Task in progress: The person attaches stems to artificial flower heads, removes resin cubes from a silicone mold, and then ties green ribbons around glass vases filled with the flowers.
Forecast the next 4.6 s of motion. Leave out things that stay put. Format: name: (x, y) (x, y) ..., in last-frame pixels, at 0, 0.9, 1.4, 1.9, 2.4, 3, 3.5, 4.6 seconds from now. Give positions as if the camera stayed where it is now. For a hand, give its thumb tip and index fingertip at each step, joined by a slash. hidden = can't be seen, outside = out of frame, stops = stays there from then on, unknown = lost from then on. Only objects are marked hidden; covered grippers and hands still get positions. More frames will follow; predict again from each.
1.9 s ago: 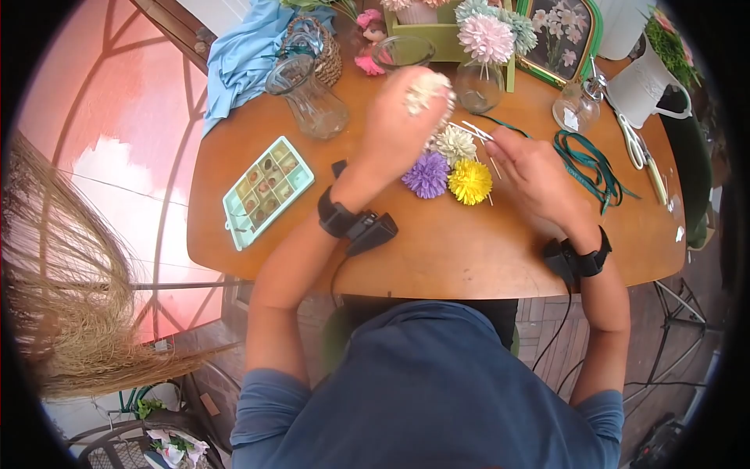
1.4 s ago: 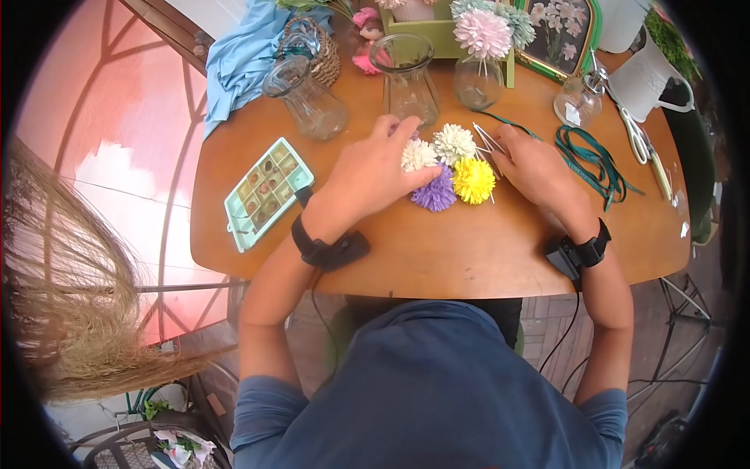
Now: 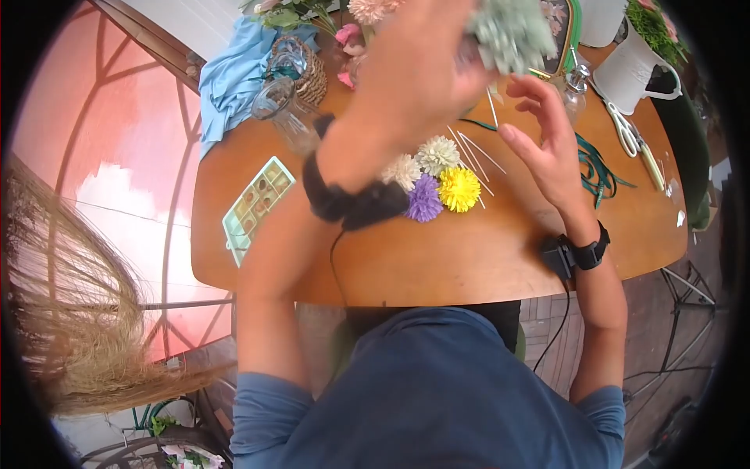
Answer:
mint silicone cube mold: (257, 208) (257, 208) (257, 208) (257, 208) (257, 208) (284, 240) (381, 238) (389, 235)
sage green flower head: (511, 33) (420, 121) (468, 149) (494, 149) stops
batch of amber resin cubes: (259, 202) (259, 202) (259, 202) (259, 202) (259, 202) (288, 236) hidden hidden
left hand: (493, 60)/(480, 1) (416, 149)/(403, 104) (394, 92)/(370, 45) (403, 71)/(383, 31) (256, 195)/(232, 164) (288, 268)/(285, 210) (355, 236)/(363, 188) (377, 216)/(383, 197)
right hand: (500, 121)/(515, 77) (488, 157)/(496, 165) (491, 159)/(488, 139) (462, 188)/(452, 172) (373, 238)/(346, 209) (377, 231)/(344, 193) (415, 224)/(415, 205) (426, 196)/(432, 192)

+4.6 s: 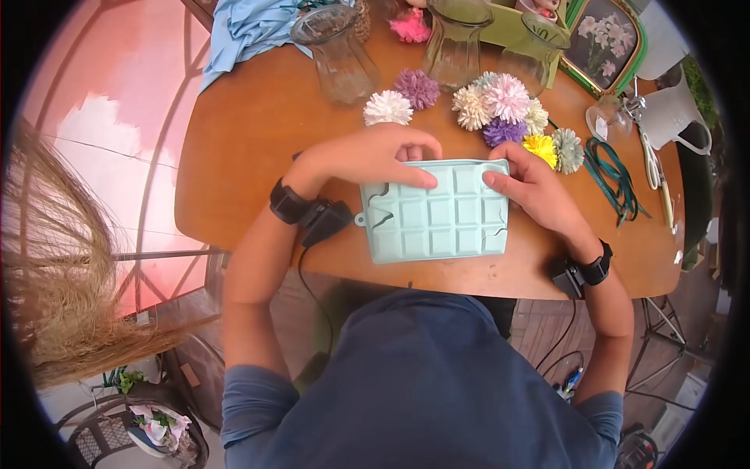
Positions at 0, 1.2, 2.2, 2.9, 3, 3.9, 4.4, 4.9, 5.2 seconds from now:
mint silicone cube mold: (436, 211) (441, 204) (451, 204) (456, 204) (455, 202) (448, 193) (447, 191) (448, 197) (450, 203)
left hand: (429, 187)/(434, 166) (434, 181)/(438, 155) (448, 183)/(447, 162) (460, 189)/(453, 169) (458, 189)/(452, 165) (450, 177)/(443, 153) (432, 200)/(444, 144) (435, 198)/(443, 163) (433, 213)/(445, 168)
right hand: (486, 177)/(490, 174) (489, 196)/(487, 175) (489, 192)/(481, 170) (492, 193)/(484, 167) (493, 191)/(485, 164) (495, 193)/(495, 153) (485, 197)/(497, 162) (479, 200)/(493, 168) (476, 203)/(487, 177)

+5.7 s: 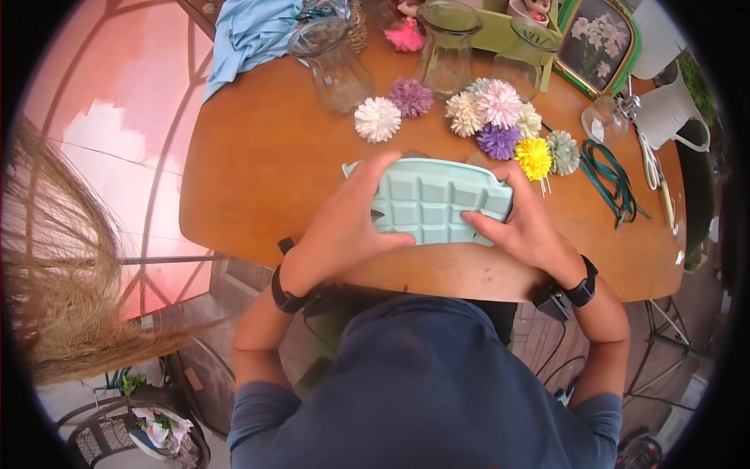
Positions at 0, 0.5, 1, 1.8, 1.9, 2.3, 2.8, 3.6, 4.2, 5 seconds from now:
mint silicone cube mold: (436, 202) (435, 199) (436, 207) (444, 207) (446, 206) (448, 186) (441, 153) (253, 144) (271, 153) (271, 153)
left hand: (408, 240)/(396, 156) (410, 235)/(396, 160) (413, 230)/(403, 169) (432, 230)/(417, 175) (432, 232)/(417, 177) (438, 206)/(401, 128) (414, 172)/(364, 94) (283, 190)/(284, 148) (400, 95)/(412, 75) (424, 122)/(436, 111)
right hand: (468, 219)/(482, 182) (471, 227)/(480, 178) (469, 232)/(470, 191) (471, 234)/(476, 188) (471, 236)/(475, 188) (490, 212)/(502, 126) (494, 205)/(480, 168) (504, 190)/(496, 178) (519, 173)/(502, 177) (522, 200)/(509, 179)

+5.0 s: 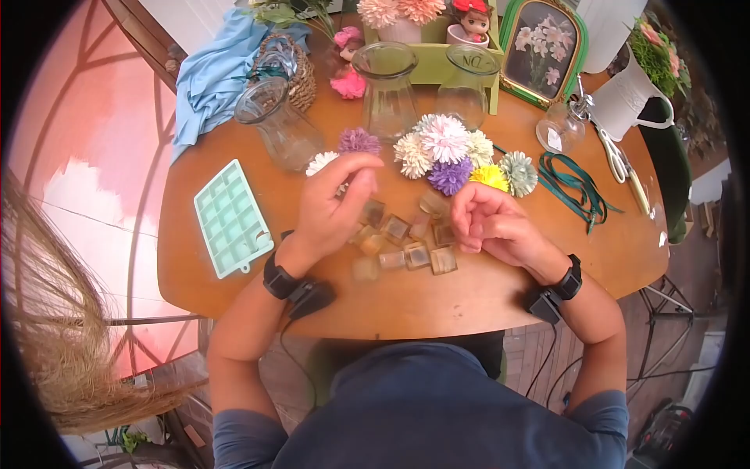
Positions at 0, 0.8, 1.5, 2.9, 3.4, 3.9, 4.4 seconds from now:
left hand: (366, 174)/(377, 162) (365, 190)/(379, 170) (367, 189)/(381, 173) (367, 193)/(382, 186) stops

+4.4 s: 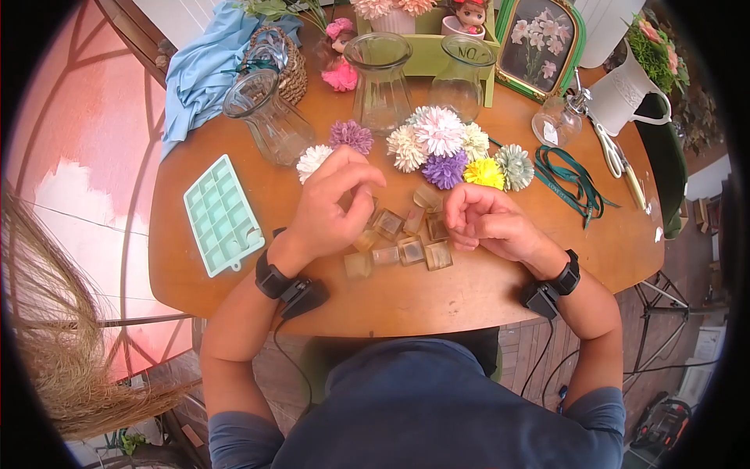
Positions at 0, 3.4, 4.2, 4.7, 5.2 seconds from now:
right hand: (473, 237)/(455, 224) (467, 241)/(453, 228) (468, 241)/(450, 230) (465, 243)/(451, 231) (498, 185)/(486, 175)

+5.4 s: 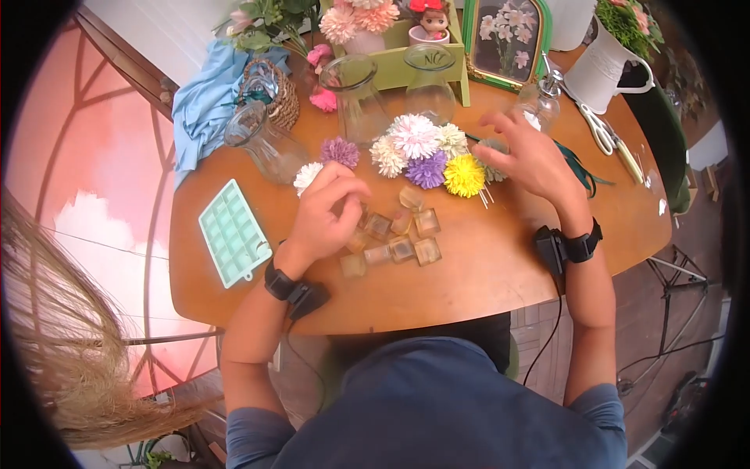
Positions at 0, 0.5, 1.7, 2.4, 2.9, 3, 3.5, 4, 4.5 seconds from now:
yellow flower head: (464, 175) (467, 157) (380, 213) (390, 242) (388, 237) (389, 237) (386, 234) (382, 234) (378, 226)
sage green flower head: (493, 161) (493, 161) (384, 177) (415, 218) (411, 210) (412, 209) (408, 209) (397, 205) (392, 197)
cream flower head: (452, 141) (452, 141) (449, 130) (404, 192) (399, 181) (400, 183) (396, 178) (400, 167) (396, 164)
thin white flower stem: hidden hidden hidden hidden hidden hidden (464, 160) (445, 167) (421, 176)
left hand: (352, 196)/(364, 194) (439, 192)/(448, 157) (363, 154)/(395, 169) (416, 202)/(414, 169) (407, 191)/(406, 166) (407, 191)/(406, 167) (403, 191)/(402, 162) (391, 183)/(402, 159) (388, 175)/(390, 155)
right hand: (482, 154)/(488, 129) (490, 161)/(486, 149) (469, 139)/(468, 132) (442, 180)/(443, 183) (489, 159)/(485, 149) (493, 160)/(486, 149) (478, 155)/(479, 150) (447, 169)/(442, 174) (443, 182)/(452, 193)

